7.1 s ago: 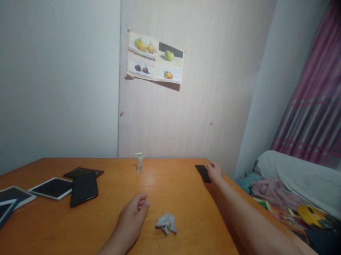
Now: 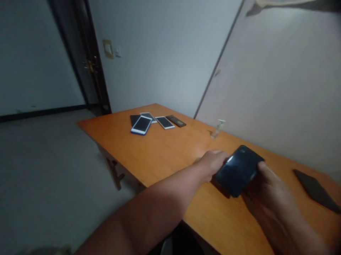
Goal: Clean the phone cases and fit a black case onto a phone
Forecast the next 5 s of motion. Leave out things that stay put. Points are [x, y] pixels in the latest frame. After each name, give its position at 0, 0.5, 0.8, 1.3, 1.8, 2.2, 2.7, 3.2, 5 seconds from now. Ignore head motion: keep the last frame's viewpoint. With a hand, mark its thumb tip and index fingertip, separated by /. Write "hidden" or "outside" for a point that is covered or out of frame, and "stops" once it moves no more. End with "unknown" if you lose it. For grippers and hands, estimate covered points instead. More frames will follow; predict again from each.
black smartphone: [238, 171] [225, 176] [224, 176] [223, 176] [222, 175] [222, 176] [223, 178] [226, 176] [235, 170]
black phone case: [237, 173] [225, 177] [224, 177] [223, 178] [222, 177] [221, 177] [220, 178] [215, 172] hidden
left hand: [234, 155]/[233, 161] [226, 148]/[227, 155] unknown
right hand: [259, 162]/[247, 159] [246, 165]/[234, 162] [247, 166]/[235, 165] [245, 167]/[233, 165] [244, 167]/[242, 154] [243, 165]/[242, 154] unknown

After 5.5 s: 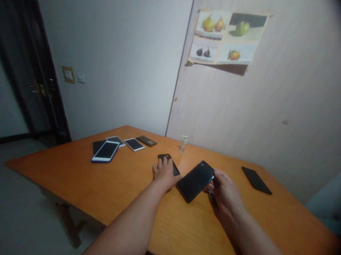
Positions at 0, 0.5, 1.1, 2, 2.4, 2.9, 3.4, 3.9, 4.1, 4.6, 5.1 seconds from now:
black smartphone: [197, 180] [197, 180] [189, 171] [190, 180] [192, 181] [189, 182] [187, 184] [190, 184] [189, 185] stops
black phone case: [170, 164] [158, 158] stops
small grey cleaning cloth: [213, 198] [213, 198] [213, 198] [203, 179] [202, 178] [199, 177] [201, 178] [182, 186] [192, 182] [197, 179] [197, 175]
left hand: [180, 176]/[171, 160] [191, 172]/[184, 160] [187, 181]/[184, 164] [189, 189]/[188, 172] [190, 191]/[188, 174] [191, 181]/[186, 169] [181, 172]/[175, 164] [181, 197]/[182, 175] [182, 199]/[182, 174] stops

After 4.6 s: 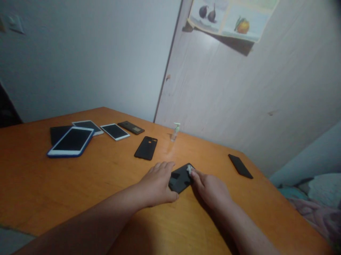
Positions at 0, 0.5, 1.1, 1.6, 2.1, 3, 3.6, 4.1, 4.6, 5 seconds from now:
small grey cleaning cloth: [190, 170] [189, 165] [184, 168] [176, 173] [172, 182] [189, 177] [175, 187] [179, 184] [183, 179] [183, 175]
left hand: [174, 195]/[176, 166] [175, 195]/[176, 165] [175, 195]/[175, 157] [174, 195]/[174, 155] [173, 194]/[173, 155] [174, 198]/[175, 161] [177, 198]/[176, 165] stops
right hand: [192, 174]/[191, 171] [191, 168]/[191, 165] [186, 172]/[185, 166] [180, 178]/[178, 169] [176, 182]/[173, 173] [193, 180]/[191, 182] [183, 193]/[177, 196] [186, 186]/[184, 190] [189, 184]/[184, 184] [189, 186]/[182, 178]

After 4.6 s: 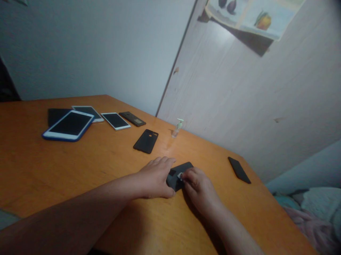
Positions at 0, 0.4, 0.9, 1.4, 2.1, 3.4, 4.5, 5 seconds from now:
small grey cleaning cloth: [181, 176] [182, 173] [173, 175] hidden hidden hidden hidden hidden
left hand: [172, 193]/[176, 162] [171, 193]/[176, 162] [171, 191]/[174, 156] [169, 190]/[173, 151] [171, 193]/[172, 152] [171, 193]/[172, 151] [172, 195]/[173, 153] [172, 195]/[175, 156]
right hand: [187, 182]/[181, 182] [186, 184]/[179, 175] [178, 185]/[172, 168] [173, 187]/[164, 173] [187, 171]/[186, 163] [182, 174]/[178, 165] [188, 178]/[185, 166] [192, 189]/[183, 172]

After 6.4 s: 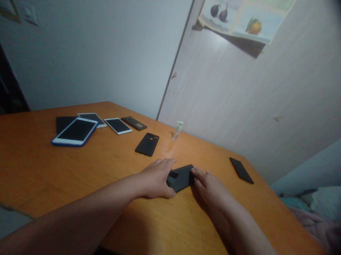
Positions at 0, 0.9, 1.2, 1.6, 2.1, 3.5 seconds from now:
small grey cleaning cloth: hidden hidden hidden [180, 169] [182, 170] [182, 181]
left hand: [173, 195]/[176, 161] [172, 195]/[177, 161] [173, 195]/[175, 157] [173, 196]/[175, 154] [174, 196]/[174, 154] [174, 195]/[176, 161]
right hand: [195, 180]/[189, 171] [181, 182]/[176, 173] [186, 177]/[180, 168] [182, 177]/[177, 166] [185, 178]/[181, 166] [192, 193]/[182, 177]

